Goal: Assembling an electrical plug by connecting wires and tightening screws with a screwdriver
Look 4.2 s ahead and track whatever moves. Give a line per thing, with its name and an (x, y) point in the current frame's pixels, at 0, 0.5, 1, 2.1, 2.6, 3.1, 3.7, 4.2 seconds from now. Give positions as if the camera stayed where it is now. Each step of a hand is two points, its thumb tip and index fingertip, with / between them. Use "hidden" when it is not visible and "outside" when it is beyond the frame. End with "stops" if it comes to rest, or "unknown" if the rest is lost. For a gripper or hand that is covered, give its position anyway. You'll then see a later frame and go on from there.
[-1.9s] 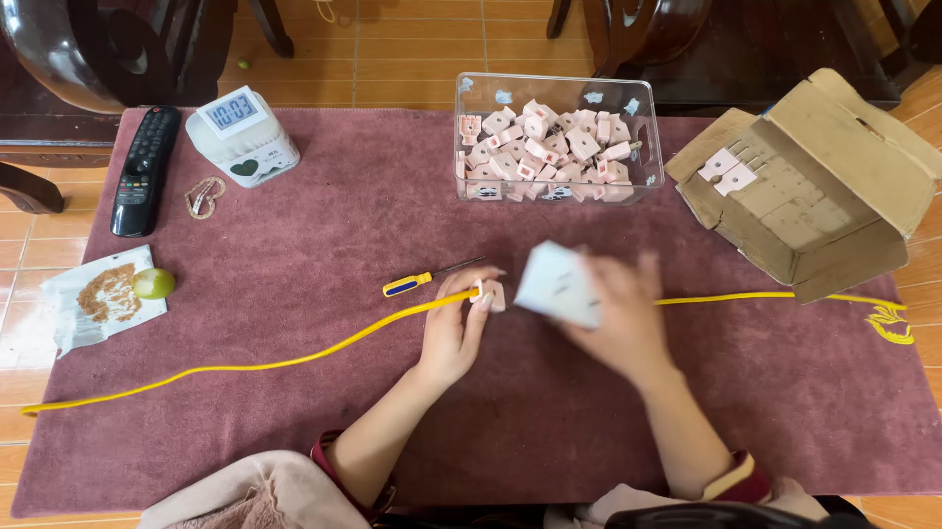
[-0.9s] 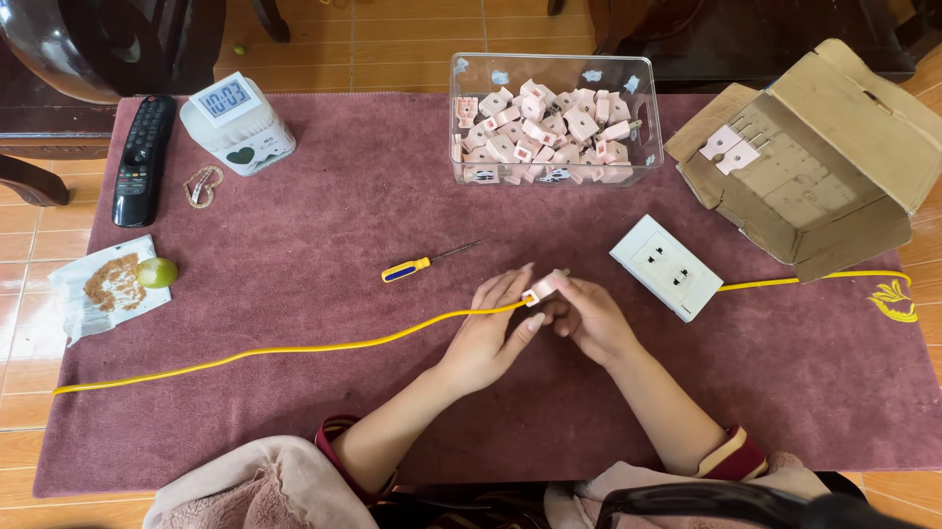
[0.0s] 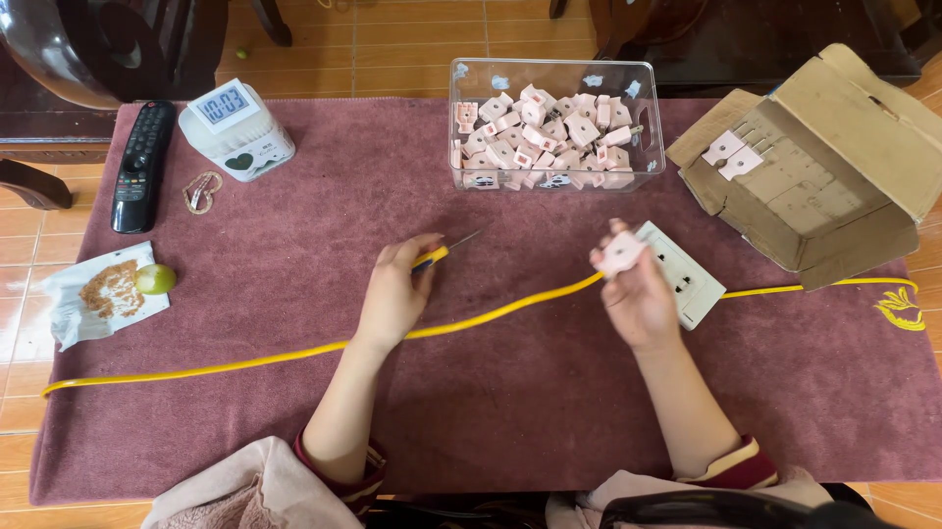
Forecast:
yellow cable: (331, 347) (306, 365) stops
yellow-handled screwdriver: (440, 253) (483, 289) stops
pink plug body: (621, 254) (557, 278) (558, 278) (549, 280) stops
left hand: (431, 274)/(439, 239) (486, 296)/(487, 283) (480, 296)/(492, 285) (474, 290)/(484, 273) (469, 274)/(477, 287) (479, 282)/(483, 276) (480, 285)/(486, 278) (474, 280)/(474, 287)
right hand: (648, 245)/(618, 223) (578, 269)/(551, 253) (566, 269)/(558, 259) (551, 273)/(548, 261) stops

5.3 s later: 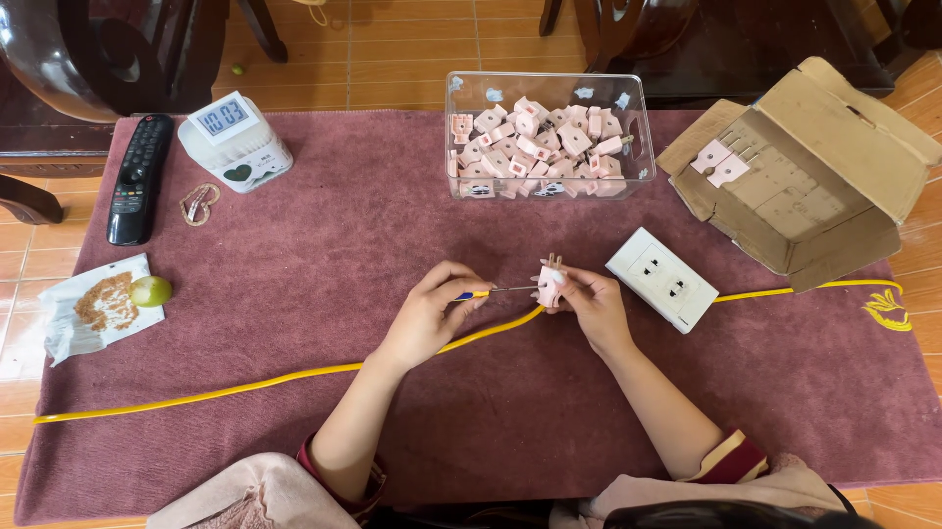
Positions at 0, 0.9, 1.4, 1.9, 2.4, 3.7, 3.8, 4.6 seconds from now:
yellow cable: (300, 373) (300, 376) (300, 378) (300, 379) (299, 378) (299, 392) stops
yellow-handled screwdriver: (483, 292) (480, 292) (479, 298) (479, 305) (491, 316) (503, 358) (505, 362) (497, 343)
pink plug body: (551, 285) (550, 293) (549, 296) (552, 294) (550, 294) (534, 302) (543, 296) (583, 268)
left hand: (479, 302)/(489, 290) (480, 303)/(488, 287) (475, 292)/(483, 293) (474, 290)/(471, 307) (497, 331)/(489, 314) (496, 357)/(496, 350) (499, 362)/(497, 356) (496, 340)/(492, 338)
right hand: (556, 275)/(552, 266) (551, 283)/(550, 274) (549, 287)/(549, 275) (546, 289)/(547, 272) (557, 284)/(543, 274) (537, 309)/(531, 280) (545, 298)/(543, 267) (598, 258)/(600, 239)

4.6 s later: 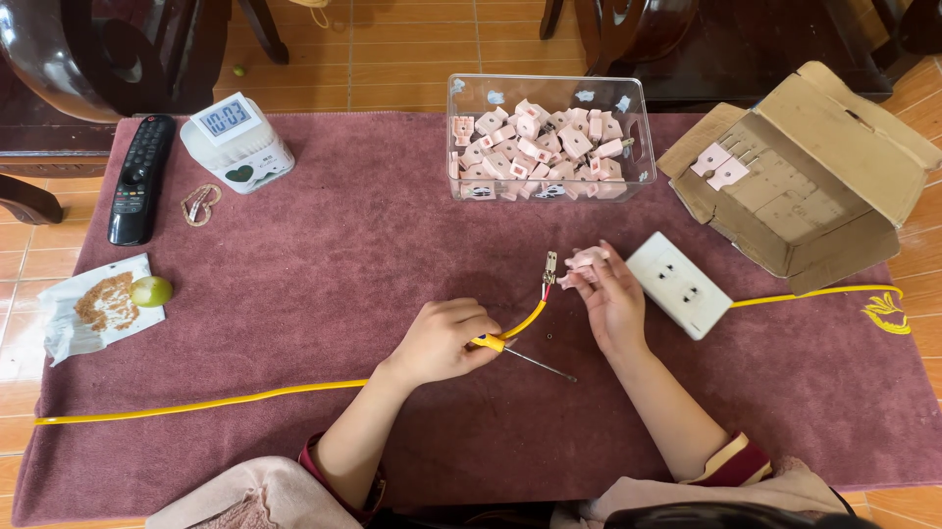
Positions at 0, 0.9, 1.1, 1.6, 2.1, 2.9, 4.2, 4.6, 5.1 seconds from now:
white double socket: (679, 285) (712, 298) stops
yellow-handled screwdriver: (499, 344) (498, 340) (496, 338) (495, 338) (495, 339) (502, 336) (485, 297) stops
metal plug prong: (551, 264) (548, 260) (544, 253) (542, 250) (546, 254) (561, 284) (554, 290) stops
left hand: (498, 340)/(494, 338) (499, 334)/(492, 330) (498, 330)/(491, 327) (499, 328)/(489, 325) (500, 330)/(490, 327) (500, 336)/(493, 326) (483, 304)/(489, 290) (478, 302)/(493, 289) (475, 304)/(484, 282)
right hand: (599, 259)/(601, 240) (573, 278)/(605, 224) (586, 280)/(574, 271) (541, 346)/(516, 358) (572, 280)/(556, 267) (566, 284)/(571, 267) (567, 286)/(566, 277) (560, 291)/(564, 282) (556, 295)/(560, 286)

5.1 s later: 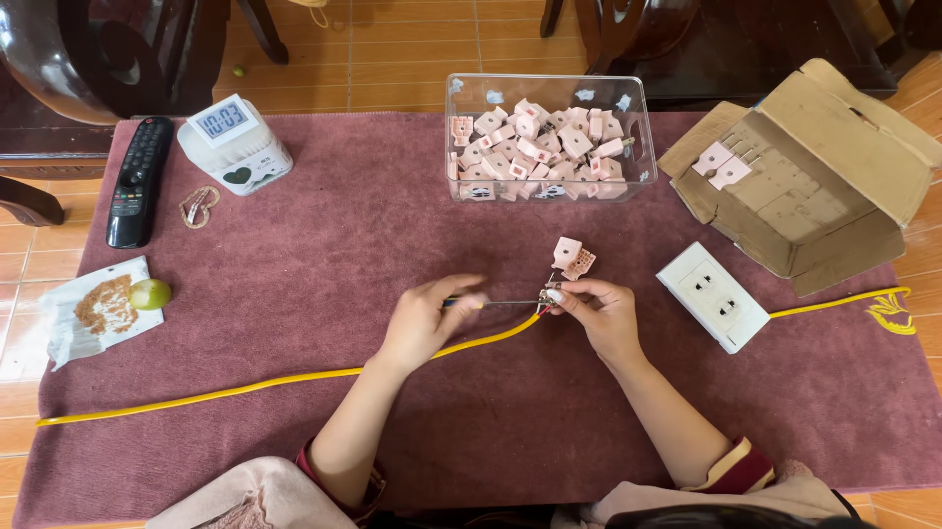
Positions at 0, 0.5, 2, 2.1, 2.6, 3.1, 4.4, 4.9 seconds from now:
yellow cable: (300, 378) (300, 377) (301, 380) (300, 381) (299, 381) (300, 380) (300, 378) (280, 367)
yellow-handled screwdriver: (478, 303) (475, 300) (481, 304) (474, 298) (476, 301) (475, 306) (484, 337) (439, 289)
metal plug prong: (551, 295) (549, 290) (551, 296) (549, 295) (548, 300) (549, 298) (555, 290) (573, 274)
left hand: (473, 305)/(482, 282) (488, 309)/(475, 301) (482, 313)/(485, 298) (473, 305)/(479, 295) (475, 306)/(483, 298) (466, 298)/(484, 289) (491, 350)/(483, 333) (437, 291)/(436, 281)
right hand: (555, 295)/(559, 286) (558, 290)/(560, 282) (556, 293)/(549, 284) (556, 293)/(550, 285) (558, 294)/(553, 289) (555, 299)/(556, 292) (559, 288)/(558, 284) (575, 274)/(573, 273)

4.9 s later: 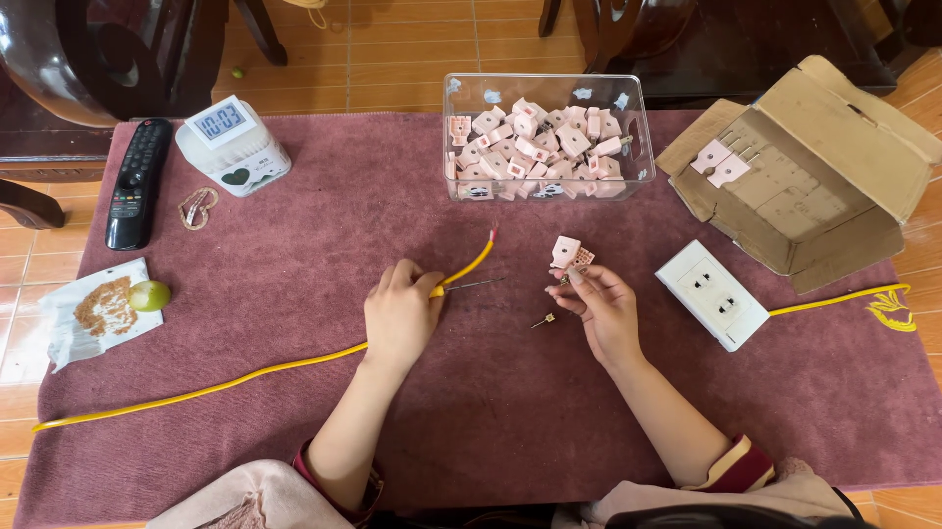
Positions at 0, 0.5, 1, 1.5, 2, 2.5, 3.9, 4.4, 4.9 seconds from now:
yellow-handled screwdriver: (439, 289) (492, 356) (492, 352) (483, 330) (476, 328) (471, 330) (482, 340) (476, 296) (495, 304)
pink plug body: (583, 259) (583, 259) (583, 259) (578, 265) (546, 305) (534, 328) (529, 357) (544, 310) (568, 290)
metal plug prong: (573, 273) (527, 326) (521, 338) (508, 317) (514, 312) (515, 327) hidden (540, 291) (556, 278)
left hand: (436, 291)/(436, 281) (502, 338)/(512, 324) (501, 338)/(499, 334) (487, 321)/(488, 320) (490, 319)/(498, 317) (495, 327)/(499, 326) (505, 339)/(507, 339) (488, 315)/(482, 276) (494, 325)/(503, 297)
right hand: (574, 274)/(572, 272) (528, 327)/(524, 296) (537, 321)/(531, 289) (561, 279)/(586, 236) (540, 304)/(537, 274) (533, 314)/(518, 305) (522, 353)/(520, 376) (541, 311)/(539, 322) (553, 291)/(553, 281)

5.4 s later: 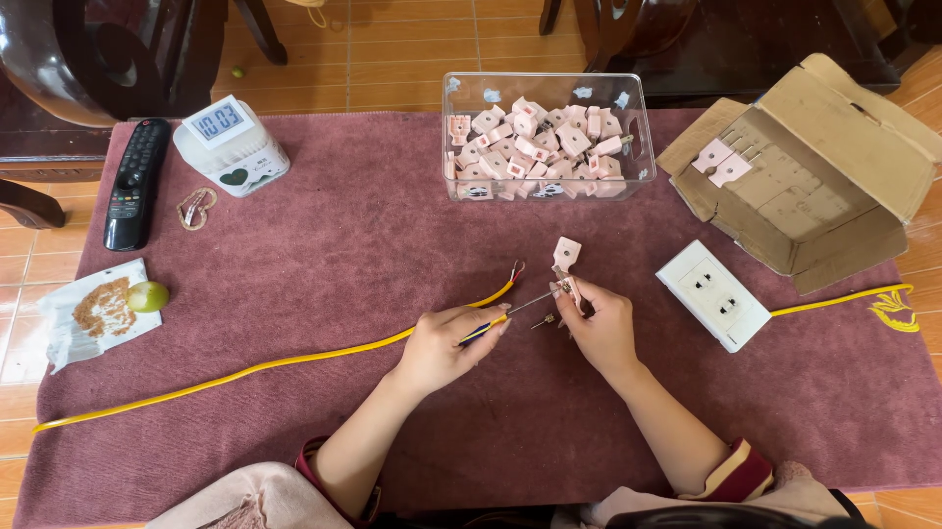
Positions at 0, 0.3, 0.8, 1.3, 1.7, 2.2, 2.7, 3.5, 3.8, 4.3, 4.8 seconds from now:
pink plug body: (571, 292) (570, 293) (569, 292) (568, 294) (567, 294) (567, 295) (566, 294) (559, 301) (551, 315) (543, 317) (535, 341)
metal plug prong: (558, 281) (558, 281) (558, 281) (558, 282) (557, 282) (556, 282) (553, 285) (553, 283) (547, 296) (538, 298) hidden
metal plug prong: (545, 320) (545, 320) (545, 320) (545, 320) (545, 320) (545, 320) (545, 320) hidden hidden (503, 323) (519, 335)
left hand: (497, 326)/(504, 314) (498, 327)/(505, 313) (482, 310)/(495, 315) (495, 318)/(500, 315) (491, 318)/(511, 309) (503, 322)/(500, 278) (495, 313)/(496, 301) (499, 325)/(493, 319) (504, 331)/(512, 315) (500, 320)/(503, 318) (507, 331)/(509, 331)
right hand: (555, 290)/(559, 310) (555, 291)/(555, 294) (557, 294)/(556, 283) (556, 295)/(555, 296) (556, 296)/(558, 299) (554, 297)/(557, 302) (554, 295)/(555, 298) (552, 297)/(544, 301) (545, 313)/(533, 316) (538, 314)/(527, 322) (527, 331)/(518, 346)

